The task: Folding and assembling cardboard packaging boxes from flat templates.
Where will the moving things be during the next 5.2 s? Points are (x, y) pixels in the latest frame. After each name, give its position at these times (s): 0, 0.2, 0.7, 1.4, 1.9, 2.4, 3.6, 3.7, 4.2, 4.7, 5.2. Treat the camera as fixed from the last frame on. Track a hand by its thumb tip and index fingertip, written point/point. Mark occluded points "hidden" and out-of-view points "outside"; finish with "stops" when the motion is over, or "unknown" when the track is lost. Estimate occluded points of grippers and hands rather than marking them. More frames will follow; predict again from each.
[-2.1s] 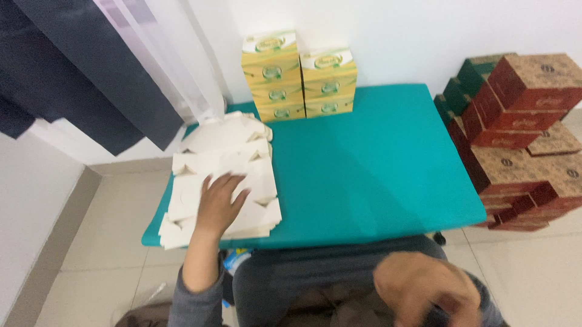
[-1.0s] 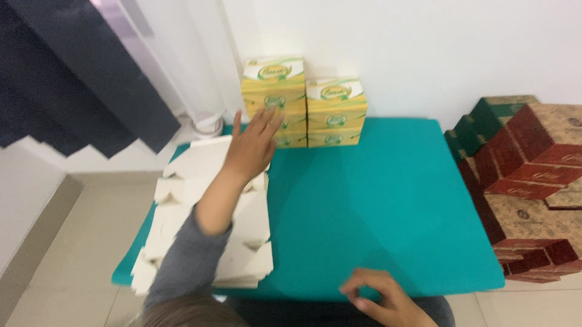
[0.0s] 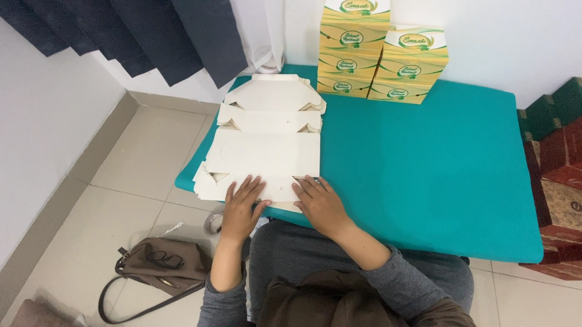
flat white cardboard box template with yellow printed side: (269, 141) (270, 143) (288, 133) (268, 139) (267, 131) (290, 136) (422, 181) (425, 182) stops
left hand: (271, 202)/(265, 183) (264, 196)/(253, 179) (258, 199)/(255, 185) (207, 145)/(216, 137) (182, 118)/(216, 108) (241, 114)/(246, 105) (363, 149)/(353, 125) (367, 150)/(360, 127) (374, 225)/(380, 209) (371, 246)/(371, 229) (368, 245)/(369, 229)
right hand: (295, 201)/(294, 185) (299, 188)/(298, 182) (345, 173)/(340, 169) (302, 189)/(294, 186) (307, 189)/(296, 188) (336, 187)/(328, 186) (472, 254)/(463, 245) (472, 250)/(464, 238) (473, 252)/(463, 241) (457, 258)/(450, 239) (438, 260)/(452, 240)

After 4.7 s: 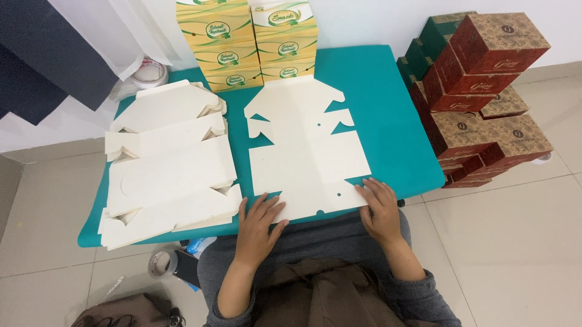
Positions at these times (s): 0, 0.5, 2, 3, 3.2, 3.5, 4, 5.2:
left hand: (288, 220)/(285, 204) (287, 221)/(284, 205) (316, 218)/(325, 201) (317, 216)/(325, 199) (316, 215)/(320, 193) (313, 220)/(317, 204) (282, 250)/(282, 232) (285, 220)/(288, 195)
right hand: (366, 200)/(355, 186) (352, 208)/(356, 186) (342, 222)/(341, 199) (326, 215)/(330, 191) (337, 207)/(340, 190) (343, 203)/(351, 185) (322, 227)/(321, 209) (298, 244)/(292, 220)

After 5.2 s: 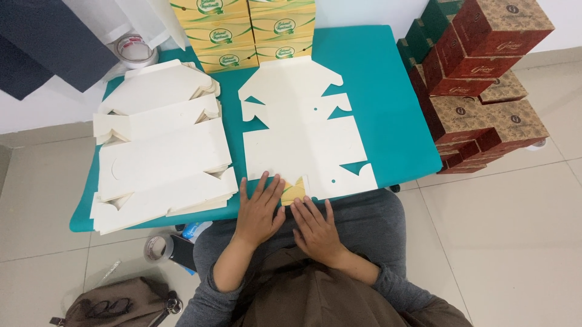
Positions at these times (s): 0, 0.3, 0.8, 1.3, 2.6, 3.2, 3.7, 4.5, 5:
flat white cardboard box template with yellow printed side: (301, 133) (302, 131) (304, 130) (301, 123) (299, 121) (299, 121) (295, 138) (295, 146) (289, 144)
left hand: (282, 205)/(285, 179) (286, 214)/(289, 186) (290, 206)/(273, 189) (269, 167)/(256, 159) (287, 193)/(283, 174) (286, 195)/(284, 174) (297, 203)/(296, 181) (335, 209)/(332, 193) (333, 209)/(323, 175)
right hand: (295, 229)/(289, 206) (302, 227)/(296, 206) (362, 193)/(357, 182) (368, 150)/(377, 143) (319, 187)/(328, 166) (342, 169)/(350, 152) (356, 202)/(349, 196) (366, 181)/(368, 166) (333, 199)/(325, 181)

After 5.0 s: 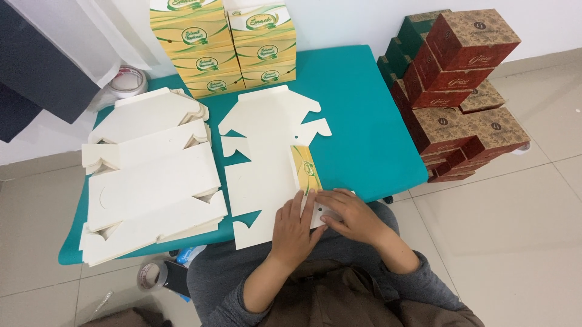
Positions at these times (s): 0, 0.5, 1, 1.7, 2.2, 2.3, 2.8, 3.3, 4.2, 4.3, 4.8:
flat white cardboard box template with yellow printed side: (277, 163) (277, 164) (275, 165) (274, 163) (280, 160) (280, 159) (283, 161) (283, 163) (307, 162) (309, 161) (307, 153)
left hand: (324, 225)/(312, 192) (325, 227)/(306, 197) (323, 228)/(306, 198) (290, 232)/(272, 215) (271, 229)/(251, 207) (270, 227)/(259, 204) (268, 222)/(268, 197) (270, 179)/(258, 160) (288, 203)/(292, 188) (294, 205)/(299, 195) (286, 197)/(285, 191)
right hand: (323, 215)/(314, 198) (323, 201)/(318, 179) (321, 188)/(315, 169) (318, 213)/(321, 185) (314, 211)/(325, 186) (308, 215)/(314, 190) (273, 242)/(274, 206) (274, 242)/(272, 208) (363, 183)/(352, 184) (367, 180)/(357, 173) (389, 167)/(385, 149)

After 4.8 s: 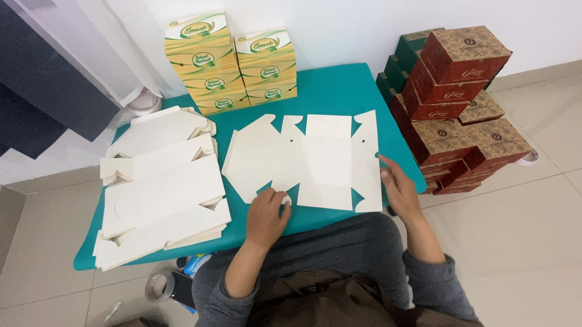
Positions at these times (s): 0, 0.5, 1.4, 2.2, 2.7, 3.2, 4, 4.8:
flat white cardboard box template with yellow printed side: (307, 161) (314, 157) (311, 154) (310, 155) (313, 154) (316, 173) (306, 174) (305, 173)
left hand: (287, 202)/(286, 197) (284, 210)/(279, 193) (287, 205)/(288, 184) (282, 203)/(289, 184) (269, 203)/(277, 185) (267, 200)/(260, 181) (287, 215)/(284, 186) (277, 206)/(288, 185)
right hand: (386, 173)/(382, 156) (387, 168)/(391, 143) (291, 206)/(300, 180) (286, 204)/(291, 184) (340, 193)/(318, 179) (365, 173)/(345, 172) (345, 169)/(334, 163) (267, 258)/(281, 209)

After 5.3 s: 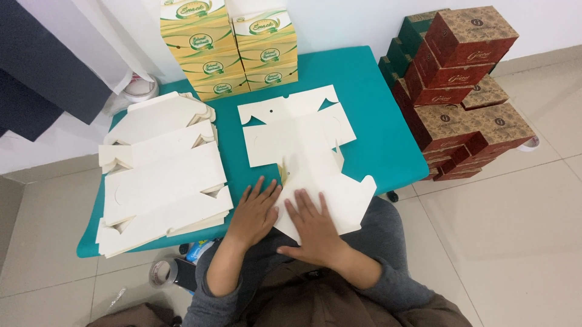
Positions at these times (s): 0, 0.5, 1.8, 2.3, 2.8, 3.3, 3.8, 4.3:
flat white cardboard box template with yellow printed side: (306, 161) (303, 163) (290, 145) (286, 145) stops
left hand: (275, 208)/(280, 187) (282, 203)/(279, 182) (299, 214)/(302, 201) (304, 215)/(306, 211) (306, 216)/(311, 188) (306, 216)/(312, 188) (306, 214)/(313, 187) (293, 223)/(297, 200)
right hand: (274, 249)/(286, 201) (336, 203)/(345, 175) (338, 196)/(351, 169) (341, 202)/(356, 175) (329, 216)/(321, 193) (320, 200)/(318, 164) (330, 231)/(325, 187) (334, 177)/(334, 155)

